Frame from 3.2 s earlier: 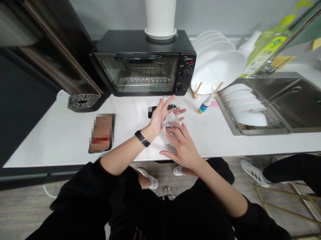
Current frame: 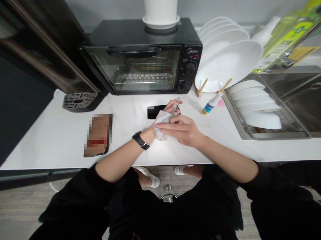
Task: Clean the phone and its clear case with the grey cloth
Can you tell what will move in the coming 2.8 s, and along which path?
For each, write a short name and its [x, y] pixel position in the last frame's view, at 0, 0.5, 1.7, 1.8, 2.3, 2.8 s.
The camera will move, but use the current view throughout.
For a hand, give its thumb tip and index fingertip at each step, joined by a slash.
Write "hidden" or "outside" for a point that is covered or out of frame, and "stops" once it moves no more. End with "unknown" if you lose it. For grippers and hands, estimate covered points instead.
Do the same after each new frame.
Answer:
grey cloth: [162, 123] [170, 113] [172, 107] [175, 103] [162, 122] [168, 113]
left hand: [180, 107]/[180, 105] [181, 109]/[179, 108] [178, 108]/[177, 112] [179, 110]/[179, 111] [179, 113]/[178, 108] unknown
right hand: [168, 131]/[156, 129] [175, 118]/[165, 114] [179, 112]/[168, 106] [185, 108]/[173, 101] [168, 131]/[157, 131] [175, 119]/[164, 116]

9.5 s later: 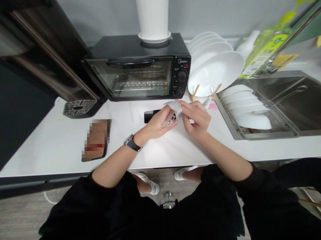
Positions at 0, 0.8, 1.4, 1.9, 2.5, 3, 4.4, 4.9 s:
grey cloth: [175, 107] [173, 107] [172, 112] [168, 112] [174, 106] [168, 116] [174, 107] [170, 114]
left hand: [179, 124]/[178, 113] [174, 122]/[174, 114] [172, 122]/[175, 116] [172, 121]/[174, 118] [169, 122]/[169, 119] [173, 120]/[178, 111] [171, 121]/[169, 120] [172, 121]/[178, 114]
right hand: [184, 114]/[174, 109] [184, 114]/[176, 106] [180, 118]/[174, 111] [179, 120]/[169, 116] [184, 112]/[174, 106] [177, 124]/[167, 121] [185, 114]/[176, 107] [178, 124]/[169, 121]

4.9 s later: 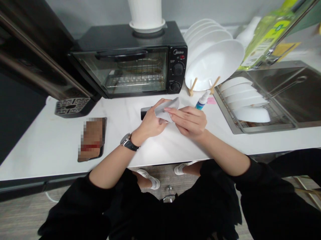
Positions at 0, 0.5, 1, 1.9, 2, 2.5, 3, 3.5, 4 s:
grey cloth: [166, 110] [170, 102] [165, 114] [166, 111] [167, 113] [172, 102] [165, 113] [169, 105] [168, 110]
left hand: [170, 117]/[175, 110] [168, 116]/[167, 116] [171, 117]/[175, 107] [170, 116]/[174, 109] [172, 117]/[175, 106] [169, 115]/[167, 115] [171, 117]/[174, 106] [167, 115]/[169, 111] [168, 117]/[173, 106]
right hand: [175, 120]/[165, 117] [180, 109]/[171, 101] [173, 121]/[163, 119] [177, 117]/[166, 112] [175, 120]/[162, 116] [183, 110]/[175, 96] [176, 121]/[166, 117] [182, 110]/[172, 97] [176, 120]/[166, 116]

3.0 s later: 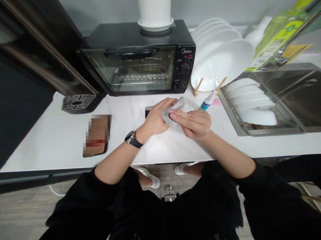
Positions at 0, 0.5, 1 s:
grey cloth: [172, 112] [176, 104] [174, 109]
left hand: [176, 116]/[179, 106] [172, 114]/[174, 110] [173, 116]/[178, 105]
right hand: [182, 120]/[173, 116] [188, 109]/[180, 96] [182, 120]/[173, 115]

